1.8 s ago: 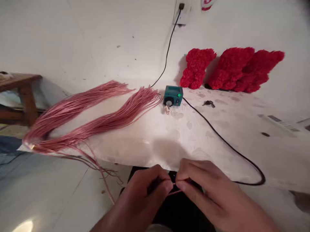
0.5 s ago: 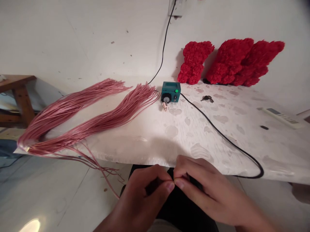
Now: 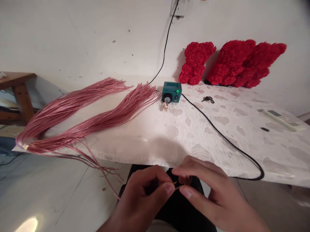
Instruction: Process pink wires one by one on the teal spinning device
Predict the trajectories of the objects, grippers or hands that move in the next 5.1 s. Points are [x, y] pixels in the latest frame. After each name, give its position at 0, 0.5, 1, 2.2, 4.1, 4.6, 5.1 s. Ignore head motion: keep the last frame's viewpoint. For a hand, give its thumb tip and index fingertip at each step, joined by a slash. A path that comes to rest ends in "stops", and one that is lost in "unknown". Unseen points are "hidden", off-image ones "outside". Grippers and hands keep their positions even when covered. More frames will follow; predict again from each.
single pink wire: [175, 188] [175, 188] [165, 190] [176, 172] [134, 129] [142, 109] [161, 92]
left hand: [173, 182]/[169, 196] [170, 181]/[169, 194] [159, 165]/[160, 176] [169, 172]/[178, 177] [162, 145]/[163, 153] [161, 87]/[162, 94] [158, 90]/[157, 96]
right hand: [181, 188]/[173, 178] [182, 183]/[177, 182] [179, 181]/[183, 190] [178, 169]/[180, 181] [205, 121]/[213, 123] [203, 89]/[200, 94] [176, 90]/[175, 88]

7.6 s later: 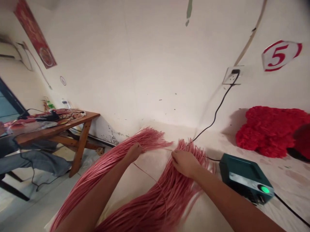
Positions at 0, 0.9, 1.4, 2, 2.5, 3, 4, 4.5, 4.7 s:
single pink wire: hidden hidden [142, 162] [193, 204] [210, 213] [222, 221] [225, 200] [220, 199] [217, 204]
bundle of pink wires: [140, 209] [146, 202] [141, 194] [191, 169] stops
right hand: [174, 163]/[174, 158] [179, 170]/[179, 168] [176, 162]/[177, 159] [271, 170]/[262, 164] [275, 192]/[259, 169] [280, 194]/[266, 173] [276, 186]/[267, 177] [279, 189]/[266, 176] [280, 191]/[266, 176]

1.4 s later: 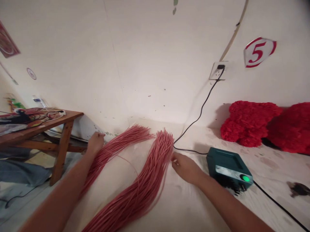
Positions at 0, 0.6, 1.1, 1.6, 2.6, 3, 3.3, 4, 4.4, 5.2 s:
single pink wire: [131, 164] [183, 208] [200, 209] [211, 216] [213, 196] [209, 196] [206, 200] [205, 203] [207, 202] [208, 202]
bundle of pink wires: [131, 198] [116, 177] stops
left hand: [110, 133]/[108, 132] [178, 139]/[180, 147] [212, 161]/[207, 159] [215, 162]/[217, 169] [230, 172]/[225, 179] [223, 171]/[219, 179] [223, 175]/[221, 183] [224, 178]/[222, 186] stops
right hand: [166, 161]/[167, 158] [253, 162]/[245, 156] [256, 181]/[242, 161] [259, 183]/[248, 164] [256, 175]/[249, 167] [259, 178]/[248, 167] [260, 179]/[248, 166] [259, 179]/[248, 169] stops

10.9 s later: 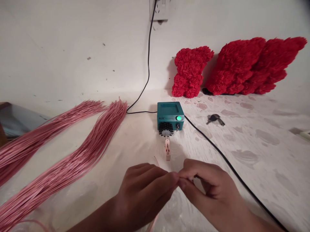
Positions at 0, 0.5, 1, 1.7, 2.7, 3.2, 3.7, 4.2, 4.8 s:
single pink wire: [155, 220] [172, 214] [145, 224] [175, 183] [174, 178] [168, 209] [173, 210] [168, 216] [173, 192]
left hand: [171, 184]/[179, 180] [180, 184]/[172, 191] [176, 195]/[166, 217] [171, 186]/[172, 192] [167, 180]/[170, 186] [174, 184]/[185, 176] [176, 183]/[172, 190] [173, 189]/[174, 208] [180, 198]/outside
right hand: [180, 176]/[182, 189] [178, 189]/[185, 211] [182, 197]/[180, 214] [183, 182]/[182, 196] [180, 178]/[181, 185] [175, 177]/[178, 192] [176, 185]/[178, 196] [183, 217]/[174, 217] outside/[172, 230]

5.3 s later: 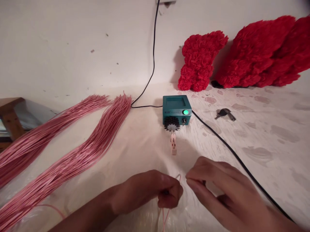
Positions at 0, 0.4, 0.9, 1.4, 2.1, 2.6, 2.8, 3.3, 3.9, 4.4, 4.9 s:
single pink wire: [167, 214] [166, 214] [175, 175] [181, 174] [164, 204] [178, 175] [167, 212] [170, 208] [178, 202] [184, 201] [162, 230]
left hand: [178, 176]/[163, 202] [181, 184]/[195, 182] [182, 184]/[193, 178] [177, 176]/[176, 182] [182, 179]/[180, 186] [178, 176]/[181, 170] [178, 180]/[189, 179] [177, 181]/[179, 186] [173, 179]/[174, 182] [190, 190]/[184, 202] [189, 209]/[174, 227]
right hand: [191, 183]/[190, 188] [191, 180]/[189, 182] [182, 178]/[178, 182] [183, 175]/[181, 180] [185, 175]/[189, 185] [183, 170]/[187, 184] [179, 173]/[187, 188] [177, 181]/[184, 191] [181, 178]/[187, 191] [183, 206]/[183, 218] [180, 203]/[187, 218]

